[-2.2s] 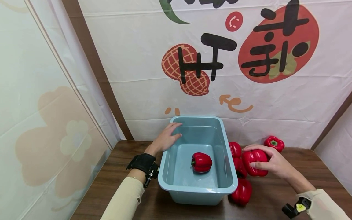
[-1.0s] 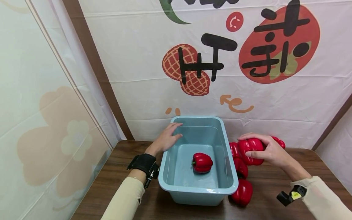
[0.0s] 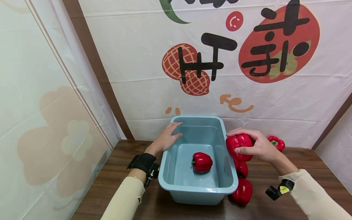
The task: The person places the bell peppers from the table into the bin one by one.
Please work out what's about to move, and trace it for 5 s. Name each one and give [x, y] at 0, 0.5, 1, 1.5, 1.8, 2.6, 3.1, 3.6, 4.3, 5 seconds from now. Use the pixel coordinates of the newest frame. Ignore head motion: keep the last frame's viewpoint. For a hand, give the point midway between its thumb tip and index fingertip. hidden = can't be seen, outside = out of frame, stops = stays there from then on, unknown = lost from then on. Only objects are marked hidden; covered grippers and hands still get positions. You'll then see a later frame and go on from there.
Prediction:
red bell pepper: [240, 147] [231, 147] [222, 148] [217, 150] [215, 150] [213, 154] [213, 156] [213, 156] stops
right hand: [225, 143] [216, 144] [208, 146] [202, 147] [200, 148] [197, 152] [197, 153] unknown

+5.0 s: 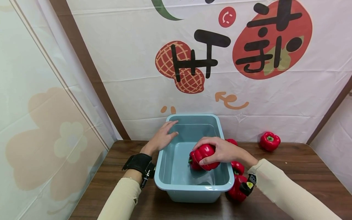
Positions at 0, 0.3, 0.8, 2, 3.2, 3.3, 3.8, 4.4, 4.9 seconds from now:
red bell pepper: [206, 157] [206, 158] [205, 160] [196, 178] stops
right hand: [191, 156] [190, 158] [190, 161] [188, 160] [203, 141] [208, 138] [227, 140] [227, 151] [222, 157]

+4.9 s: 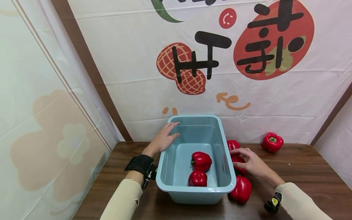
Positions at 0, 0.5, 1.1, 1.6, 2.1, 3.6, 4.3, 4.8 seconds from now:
red bell pepper: [238, 164] [239, 164] [241, 166] [241, 166] [241, 165] [246, 163] [249, 158] [250, 156]
right hand: [224, 158] [224, 162] [226, 162] [227, 163] [227, 163] [232, 156] [235, 152] [236, 150]

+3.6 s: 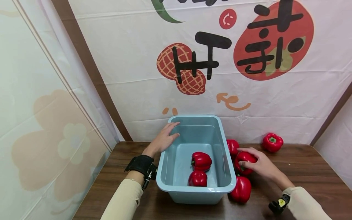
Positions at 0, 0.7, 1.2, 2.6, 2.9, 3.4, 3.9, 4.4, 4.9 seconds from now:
red bell pepper: [245, 163] [248, 158] [250, 156] hidden [250, 151] [250, 150] [251, 148] [251, 146] [250, 144]

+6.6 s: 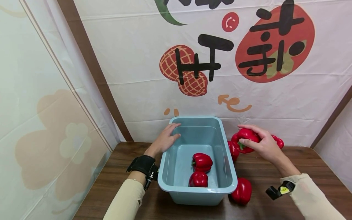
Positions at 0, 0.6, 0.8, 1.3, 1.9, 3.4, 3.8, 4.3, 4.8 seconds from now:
red bell pepper: [245, 141] [241, 141] [241, 140] [239, 139] [233, 139] [216, 142] [215, 143] [212, 145] [207, 148]
right hand: [233, 134] [229, 133] [229, 132] [226, 132] [221, 132] [204, 139] [201, 140] [198, 143] [194, 147]

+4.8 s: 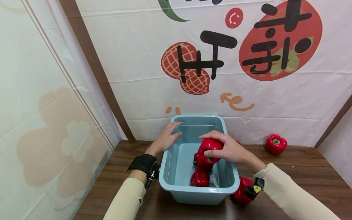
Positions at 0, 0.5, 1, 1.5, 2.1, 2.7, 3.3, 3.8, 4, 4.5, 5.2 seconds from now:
red bell pepper: [211, 150] [209, 153] [209, 155] [208, 157] [207, 156] [207, 157] [213, 183] stops
right hand: [196, 146] [195, 149] [193, 151] [192, 153] [191, 152] [191, 152] [191, 149] [192, 149] [193, 147] [207, 137] [229, 137]

